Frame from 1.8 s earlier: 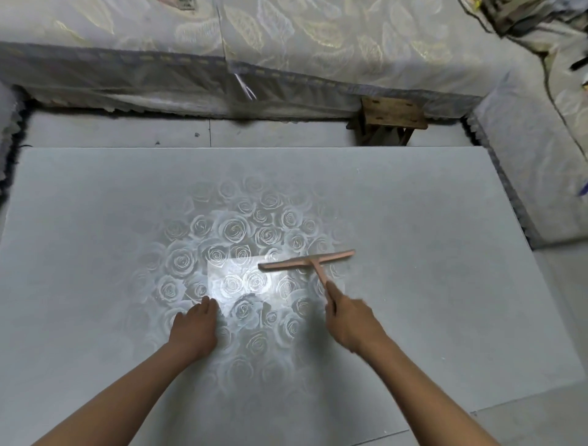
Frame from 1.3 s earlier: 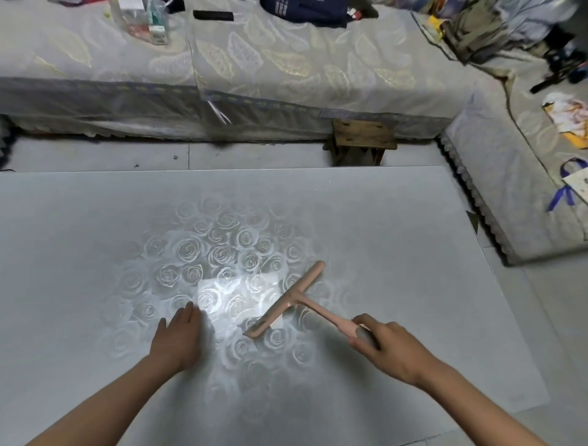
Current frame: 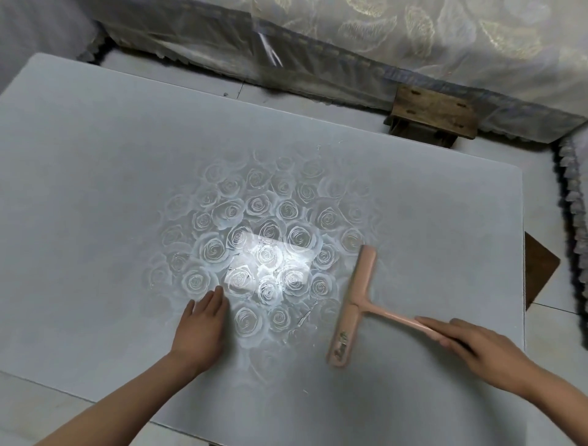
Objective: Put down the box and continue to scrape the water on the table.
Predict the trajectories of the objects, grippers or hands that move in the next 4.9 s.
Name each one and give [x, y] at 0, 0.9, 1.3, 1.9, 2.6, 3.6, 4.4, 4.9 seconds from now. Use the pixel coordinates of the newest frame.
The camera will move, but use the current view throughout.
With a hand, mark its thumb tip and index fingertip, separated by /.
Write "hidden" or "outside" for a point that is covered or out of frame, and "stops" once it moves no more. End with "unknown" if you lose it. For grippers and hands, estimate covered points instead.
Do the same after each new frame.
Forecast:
pink squeegee: [367, 306] [255, 294] [283, 291] [226, 279] [169, 294] [404, 334] [400, 390] [351, 365]
left hand: [215, 323]/[224, 287] [180, 327]/[198, 282] [150, 345]/[164, 293] [119, 384]/[125, 329] [85, 413]/[101, 361] [269, 370]/[263, 331] [311, 402]/[309, 350] outside/[237, 407]
right hand: [436, 331]/[418, 308] [316, 306]/[292, 287] [342, 303]/[317, 282] [282, 287]/[256, 269] [219, 294]/[199, 278] [478, 366]/[448, 333] [473, 420]/[438, 383] [427, 402]/[389, 361]

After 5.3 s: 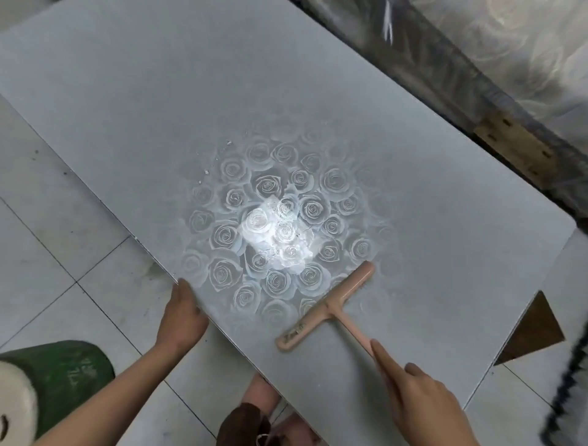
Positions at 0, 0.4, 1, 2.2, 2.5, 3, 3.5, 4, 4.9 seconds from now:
pink squeegee: [339, 315] [251, 236] [217, 210] [162, 215] [257, 249] [431, 415] [344, 389] [345, 383] [296, 370]
left hand: [198, 310]/[194, 288] [185, 298]/[190, 285] [166, 289]/[175, 272] [134, 313]/[141, 301] [169, 312]/[166, 295] [287, 388]/[273, 346] outside/[257, 410] [290, 429]/[290, 411] [247, 402]/[250, 383]
right hand: [380, 373]/[368, 328] [287, 270]/[273, 237] [249, 236]/[237, 211] [192, 242]/[184, 217] [293, 288]/[285, 259] outside/[477, 423] [399, 436]/[369, 395] [393, 430]/[363, 389] [338, 405]/[305, 366]

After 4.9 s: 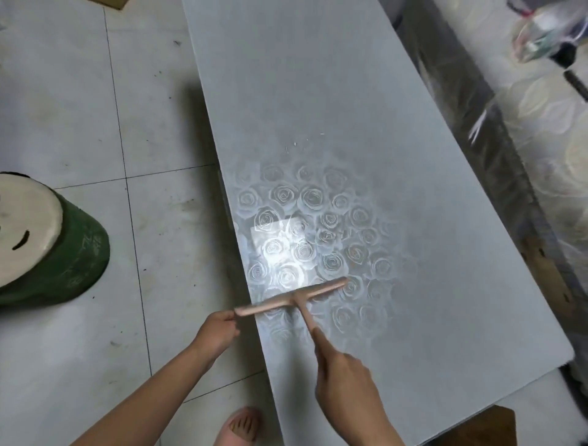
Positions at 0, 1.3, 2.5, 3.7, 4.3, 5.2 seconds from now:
pink squeegee: [302, 305] [283, 181] [382, 284] [410, 341] [393, 308] [382, 271]
left hand: [230, 327]/[238, 317] [239, 253]/[247, 241] [292, 276]/[285, 247] [312, 342]/[313, 322] [302, 311]/[286, 303] [284, 249]/[281, 222]
right hand: [322, 352]/[313, 306] [299, 225]/[289, 184] [407, 334]/[404, 303] [432, 396]/[426, 355] [413, 355]/[407, 320] [402, 312]/[395, 279]

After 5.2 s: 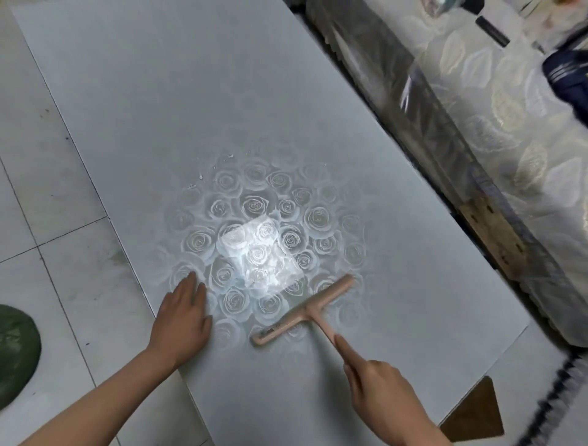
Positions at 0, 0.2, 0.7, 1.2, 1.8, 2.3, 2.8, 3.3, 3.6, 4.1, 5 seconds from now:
pink squeegee: [317, 316] [289, 272] [289, 276] [258, 219] [236, 189] [208, 167] [343, 253] [489, 350] [462, 341] [458, 324] [402, 263]
left hand: [211, 313]/[203, 279] [210, 311]/[202, 280] [200, 296]/[205, 279] [191, 295]/[194, 282] [202, 268]/[161, 233] [203, 261]/[163, 235] [233, 272]/[224, 236] [353, 323]/[336, 288] [359, 323]/[344, 300] [345, 317]/[339, 291] [289, 305]/[278, 280]
right hand: [345, 361]/[331, 324] [316, 314]/[303, 276] [312, 310]/[300, 278] [288, 267]/[277, 240] [279, 222]/[259, 199] [252, 199]/[234, 184] [379, 308]/[369, 275] [546, 414]/[531, 374] [507, 392]/[498, 354] [502, 369]/[487, 336] [444, 297]/[427, 268]

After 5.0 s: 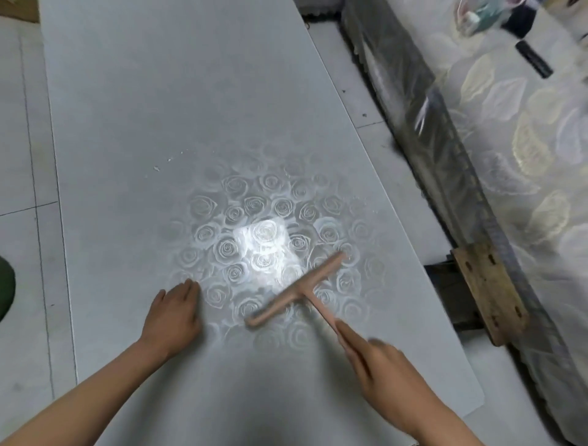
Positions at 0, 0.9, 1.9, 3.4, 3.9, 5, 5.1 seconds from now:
pink squeegee: [310, 295] [267, 241] [235, 216] [378, 301] [485, 416] [421, 269] [421, 279]
left hand: [193, 312]/[197, 284] [183, 305]/[194, 277] [185, 274]/[125, 246] [264, 283]/[253, 249] [335, 311]/[324, 279] [312, 276]/[309, 256] [308, 274]/[299, 248]
right hand: [344, 345]/[334, 307] [300, 275]/[285, 246] [269, 244]/[251, 221] [416, 371]/[409, 328] outside/[518, 436] [458, 315]/[444, 281] [459, 314]/[441, 286]

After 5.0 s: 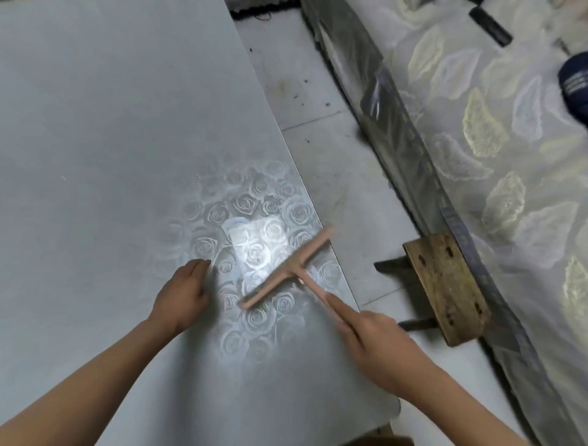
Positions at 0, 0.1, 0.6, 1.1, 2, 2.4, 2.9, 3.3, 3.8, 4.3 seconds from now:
pink squeegee: [300, 272] [308, 283] [276, 242] [242, 215] [220, 210] [233, 206] [213, 183] [134, 181] [90, 192] [73, 192]
left hand: [203, 283]/[207, 261] [199, 280]/[197, 253] [178, 268]/[169, 240] [165, 264]/[165, 234] [167, 267]/[166, 237] [172, 259]/[130, 230] [125, 254]/[108, 232] [103, 255]/[104, 241] [79, 286]/[64, 255] [56, 310]/[38, 281]
right hand: [337, 322]/[322, 286] [343, 321]/[330, 290] [314, 268]/[297, 244] [279, 246]/[268, 225] [266, 218]/[240, 203] [280, 219]/[252, 200] [259, 202]/[229, 182] [173, 185]/[150, 177] [127, 197]/[110, 190] [113, 200]/[84, 192]

